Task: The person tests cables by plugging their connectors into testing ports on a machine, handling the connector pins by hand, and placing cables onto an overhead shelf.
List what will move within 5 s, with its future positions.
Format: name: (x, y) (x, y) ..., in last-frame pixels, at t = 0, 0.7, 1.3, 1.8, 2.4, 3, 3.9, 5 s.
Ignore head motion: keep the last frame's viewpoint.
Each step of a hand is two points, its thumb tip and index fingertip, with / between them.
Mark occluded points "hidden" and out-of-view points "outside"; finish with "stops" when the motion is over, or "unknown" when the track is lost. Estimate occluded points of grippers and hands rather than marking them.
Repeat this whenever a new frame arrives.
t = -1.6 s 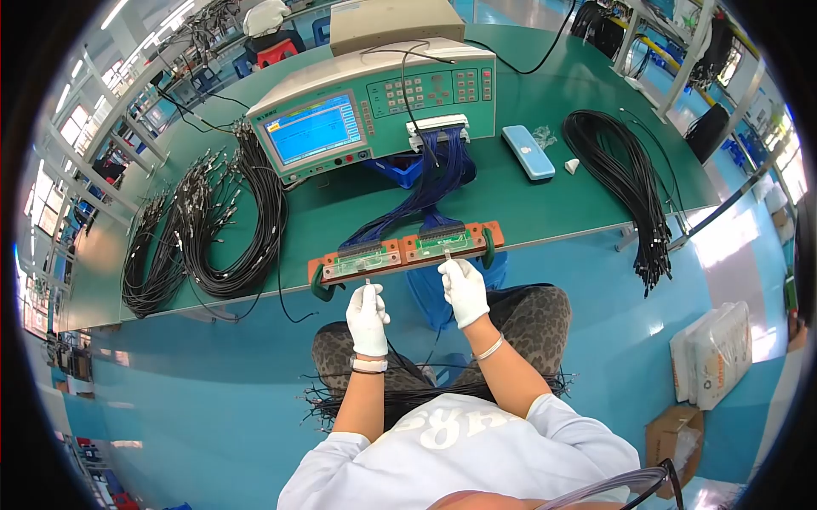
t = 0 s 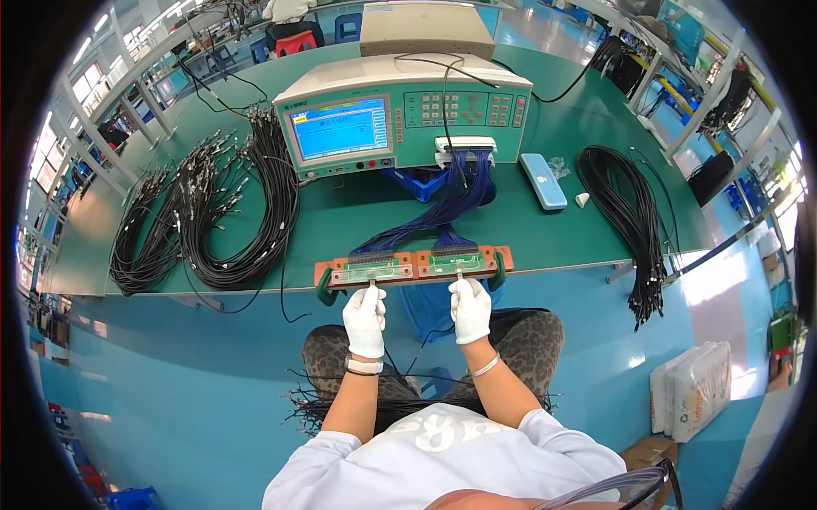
left hand: (371, 288)/(381, 294) (369, 287)/(381, 293) (371, 289)/(383, 294) (370, 286)/(382, 292) (368, 284)/(382, 290) (354, 297)/(371, 300) (361, 298)/(373, 296) (375, 295)/(384, 292)
right hand: (462, 283)/(454, 289) (463, 280)/(454, 285) (463, 276)/(452, 283) (469, 283)/(459, 286) (480, 297)/(471, 295) (480, 293)/(473, 289) (480, 292)/(471, 289) (463, 281)/(451, 285)

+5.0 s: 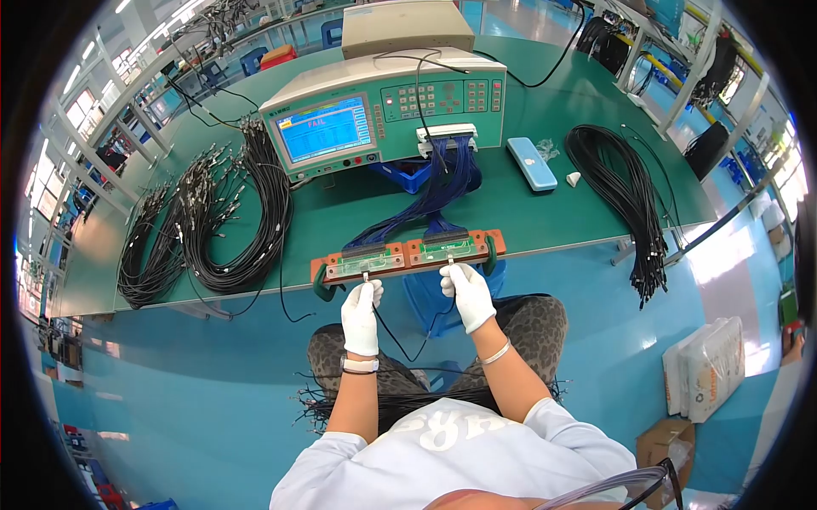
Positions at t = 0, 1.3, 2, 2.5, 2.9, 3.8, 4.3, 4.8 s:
black cable with metal connectors: (412, 361) (667, 248) outside stops
black cable with metal connectors: (424, 56) (424, 56) (424, 56) (424, 56) (426, 56) (617, 1) (694, 7) (743, 69)
left hand: (368, 286)/(378, 283) (363, 359)/(354, 361) (354, 237)/(342, 229) (358, 237)/(348, 232) (355, 238)/(349, 237) (518, 259)/(525, 235) stops
right hand: (454, 267)/(443, 271) (756, 192)/(743, 166) outside (465, 104)/(469, 118) (430, 46)/(462, 48) (749, 104)/(756, 96) (701, 32)/(709, 21) unknown

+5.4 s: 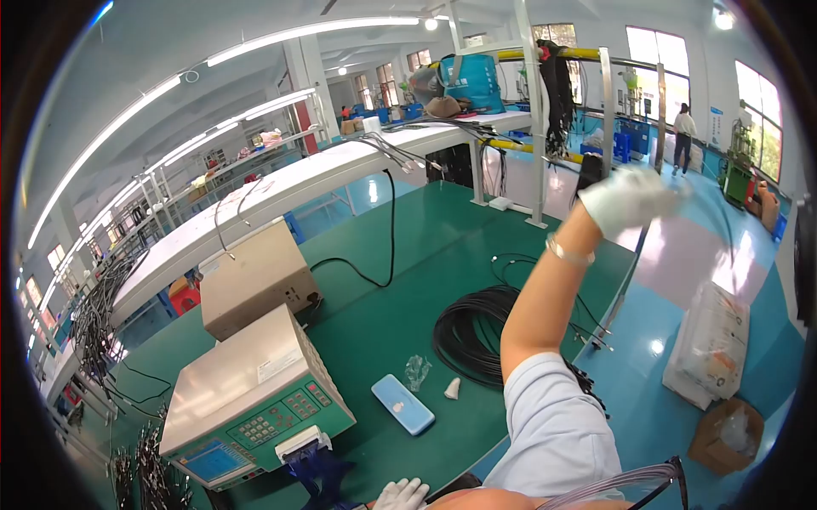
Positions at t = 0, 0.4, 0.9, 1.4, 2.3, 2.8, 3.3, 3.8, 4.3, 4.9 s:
black cable with metal connectors: (721, 217) (434, 124) (457, 126) (444, 127) hidden hidden hidden hidden hidden hidden
left hand: (418, 483)/(417, 462) (416, 480)/(414, 459) (423, 503)/(422, 482) (420, 502)/(421, 489) outside outside outside unknown
right hand: (658, 183)/(665, 177) (465, 125)/(476, 110) (480, 132)/(496, 118) (507, 97)/(520, 69) (484, 499)/(480, 486) outside outside outside (581, 451)/(567, 448) outside

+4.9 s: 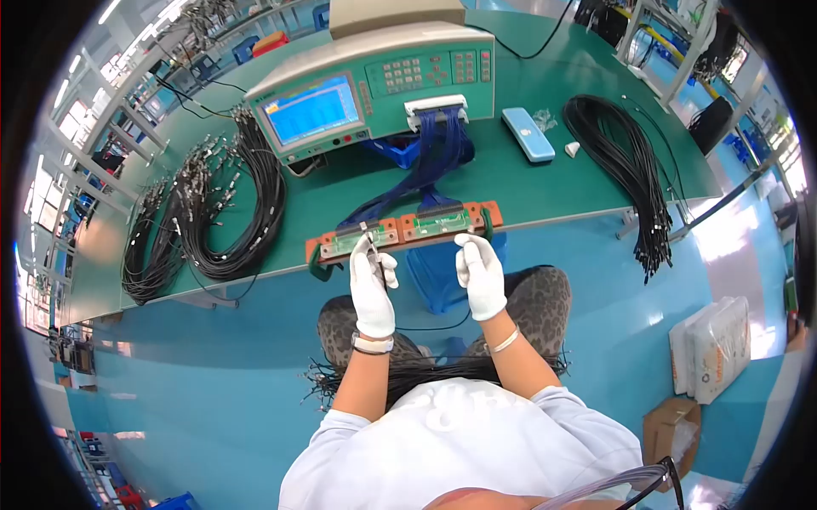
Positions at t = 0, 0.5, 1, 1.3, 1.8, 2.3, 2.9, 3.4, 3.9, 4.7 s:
black cable with metal connectors: (431, 329) (429, 325) (423, 320) (420, 318) (415, 314) (412, 312) (407, 330) (407, 330) (407, 330) hidden
black cable with metal connectors: (204, 287) (204, 287) (204, 287) (204, 287) (204, 287) (204, 287) (177, 283) (217, 315) (403, 337) (417, 325)
left hand: (361, 254)/(369, 239) (368, 254)/(378, 247) (371, 263)/(383, 266) (362, 259)/(373, 264) (357, 258)/(368, 262) (354, 255)/(366, 259) (211, 307)/(215, 304) (224, 397)/(262, 414) (200, 363)/(197, 358) (357, 256)/(369, 253)
right hand: (476, 245)/(466, 239) (458, 247)/(449, 251) (448, 247)/(444, 256) (446, 244)/(440, 250) (447, 241)/(439, 247) (475, 261)/(473, 260) (443, 292)/(432, 294) (421, 248)/(429, 269) (659, 257)/(650, 244) (439, 249)/(430, 236)

